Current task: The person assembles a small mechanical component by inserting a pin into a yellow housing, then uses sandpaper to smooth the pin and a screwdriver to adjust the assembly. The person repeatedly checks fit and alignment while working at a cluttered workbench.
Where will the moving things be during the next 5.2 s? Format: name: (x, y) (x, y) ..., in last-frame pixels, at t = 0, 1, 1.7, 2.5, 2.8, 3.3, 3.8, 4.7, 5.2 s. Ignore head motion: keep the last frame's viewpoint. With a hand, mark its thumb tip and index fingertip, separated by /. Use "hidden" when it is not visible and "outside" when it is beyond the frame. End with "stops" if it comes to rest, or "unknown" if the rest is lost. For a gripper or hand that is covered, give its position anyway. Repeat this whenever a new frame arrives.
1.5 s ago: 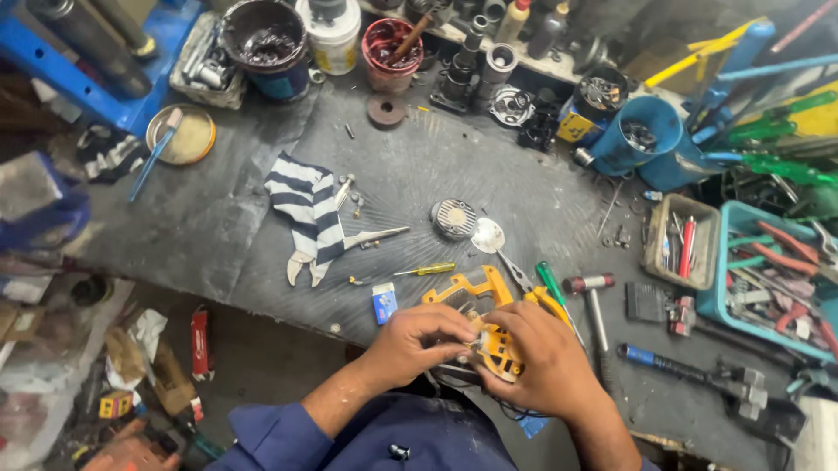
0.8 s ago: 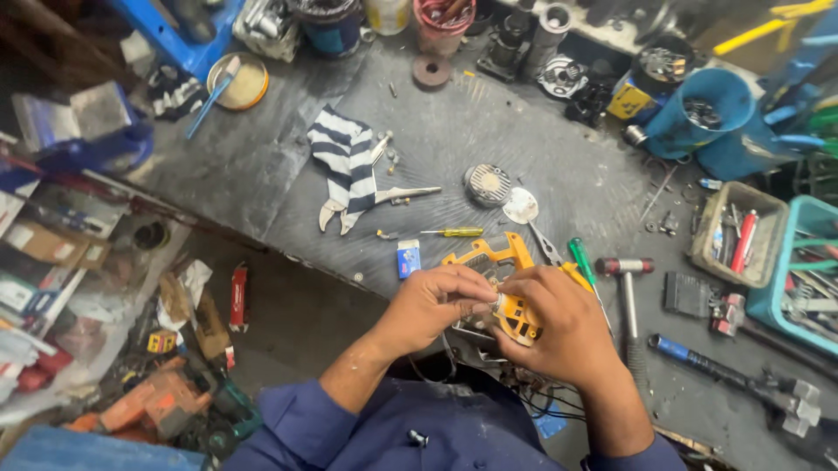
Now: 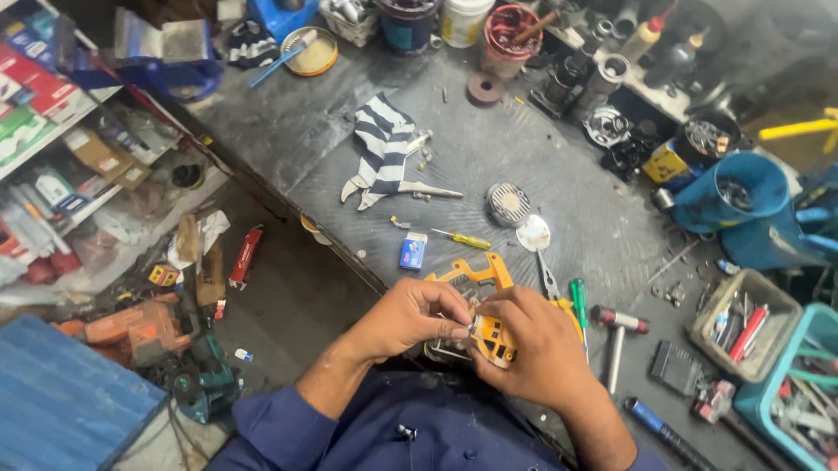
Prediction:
yellow power tool housing: (484, 324) (477, 327) (477, 326) (473, 324) (474, 320) (474, 311) (479, 298) (536, 290) (536, 290)
small carbon brush pin with spring: (471, 328) (475, 318) (474, 315) (473, 315) (473, 315) (464, 311) (429, 294) (415, 372) (254, 370)
left hand: (462, 331)/(465, 321) (465, 325)/(467, 314) (465, 325)/(463, 319) (463, 326)/(459, 320) (463, 321)/(457, 318) (455, 321)/(451, 317) (424, 300)/(422, 283) (409, 383)/(416, 367) (252, 380)/(241, 369)
right hand: (474, 353)/(485, 313) (480, 346)/(489, 303) (480, 343)/(488, 302) (481, 340)/(490, 300) (480, 342)/(488, 302) (478, 344)/(489, 304) (477, 340)/(491, 309) (419, 390)/(419, 384) (263, 382)/(259, 347)

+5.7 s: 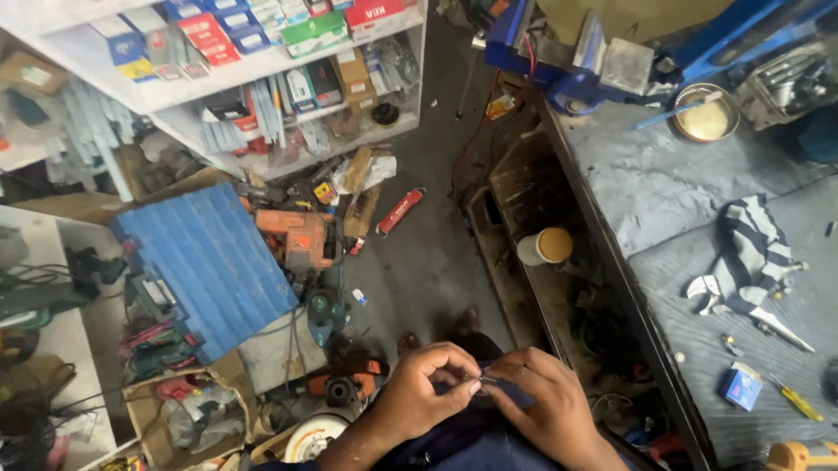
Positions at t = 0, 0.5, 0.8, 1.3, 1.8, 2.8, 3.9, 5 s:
small carbon brush pin with spring: (484, 379) (456, 255) (463, 170) (448, 102) (443, 75) (389, 193) hidden (350, 196)
left hand: (476, 384)/(475, 374) (450, 262)/(449, 256) (458, 177)/(454, 172) (445, 94)/(442, 85) (438, 69)/(439, 65) (395, 188)/(394, 187) (391, 245)/(393, 242) (347, 185)/(347, 188)
right hand: (489, 393)/(492, 369) (462, 261)/(461, 245) (469, 176)/(468, 162) (455, 118)/(457, 111) (443, 85)/(450, 79) (402, 195)/(404, 190) (427, 183)/(423, 174) (368, 177)/(367, 178)

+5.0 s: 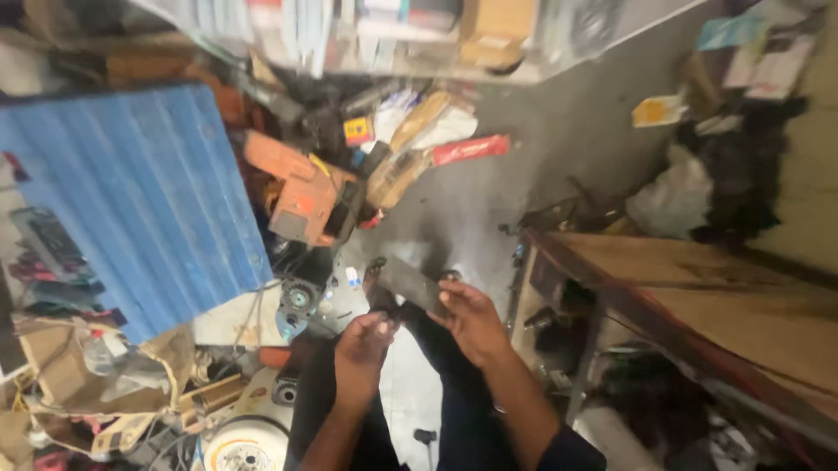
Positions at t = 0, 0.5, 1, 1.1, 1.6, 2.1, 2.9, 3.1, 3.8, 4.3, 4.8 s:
small carbon brush pin with spring: (392, 324) outside outside outside outside outside outside outside hidden hidden hidden
grey sandpaper strip: (412, 285) outside outside outside outside outside outside outside outside outside outside
left hand: (396, 304)/(394, 292) outside outside outside outside unknown
right hand: (436, 283)/(433, 269) outside unknown

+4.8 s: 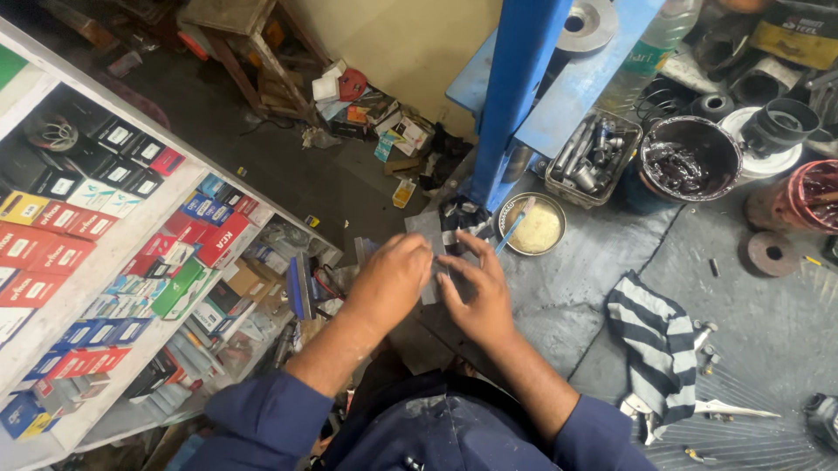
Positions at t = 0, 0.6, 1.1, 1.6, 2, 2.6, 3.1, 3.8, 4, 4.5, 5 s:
small carbon brush pin with spring: hidden hidden hidden hidden hidden hidden hidden (458, 450) outside outside outside
left hand: (427, 268)/(427, 262) (427, 264)/(428, 256) (427, 266)/(429, 257) (430, 259)/(428, 257) (429, 267)/(431, 259) (428, 263)/(429, 259) (428, 272)/(429, 269) (440, 440)/(451, 435) outside outside outside
right hand: (441, 277)/(441, 257) (440, 276)/(440, 247) (441, 279)/(441, 248) (437, 276)/(438, 245) (438, 278)/(439, 247) (437, 278)/(440, 247) (431, 276)/(437, 241) outside/(467, 439) outside outside outside

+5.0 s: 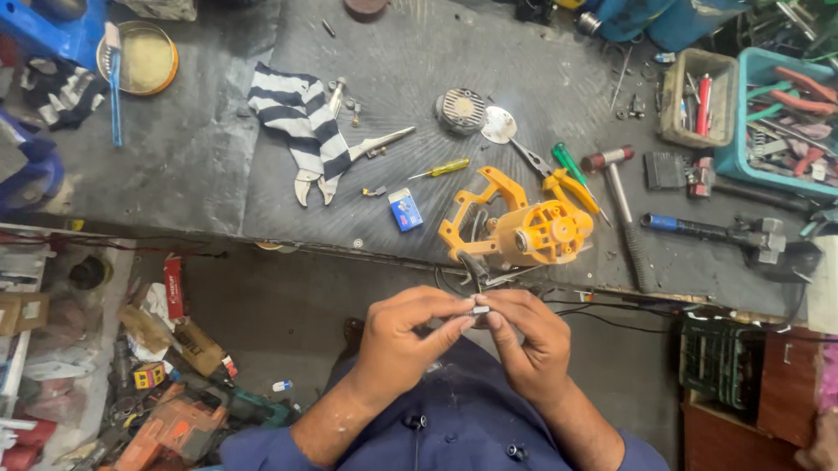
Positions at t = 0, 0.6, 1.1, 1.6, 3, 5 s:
yellow power tool housing: (524, 229) (524, 229) (524, 229) (512, 220) (496, 229) (474, 233)
small carbon brush pin with spring: (479, 310) (511, 240) (509, 233) (510, 232) (494, 236) hidden
left hand: (463, 321)/(465, 303) (505, 251)/(500, 243) (507, 243)/(502, 237) (506, 244)/(501, 238) (490, 250)/(487, 239) unknown
right hand: (492, 315)/(485, 300) (596, 266)/(617, 235) (600, 205)/(610, 175) (554, 229)/(555, 201) (525, 257)/(520, 212) (527, 257)/(524, 215)

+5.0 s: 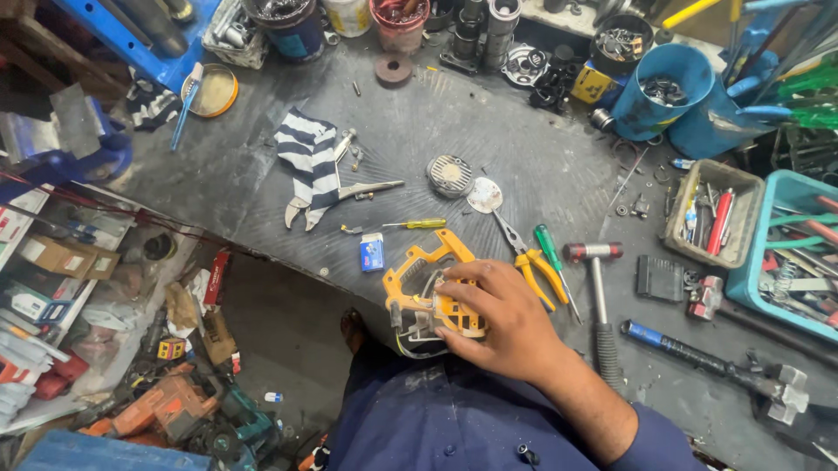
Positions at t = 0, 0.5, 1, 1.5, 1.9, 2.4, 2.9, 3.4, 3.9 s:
yellow power tool housing: (445, 298) (448, 297) (445, 297) (458, 293) (450, 285) (504, 278) (504, 278) hidden hidden
small carbon brush pin with spring: hidden hidden hidden (411, 299) (345, 322) (153, 345) (76, 299) (65, 218) (60, 171)
right hand: (444, 331)/(442, 288) (444, 330)/(441, 285) (444, 330)/(442, 285) (445, 326)/(441, 283) (389, 327)/(381, 293) (165, 354)/(157, 335) (85, 308)/(81, 290) (99, 216)/(95, 222) (101, 177)/(97, 183)

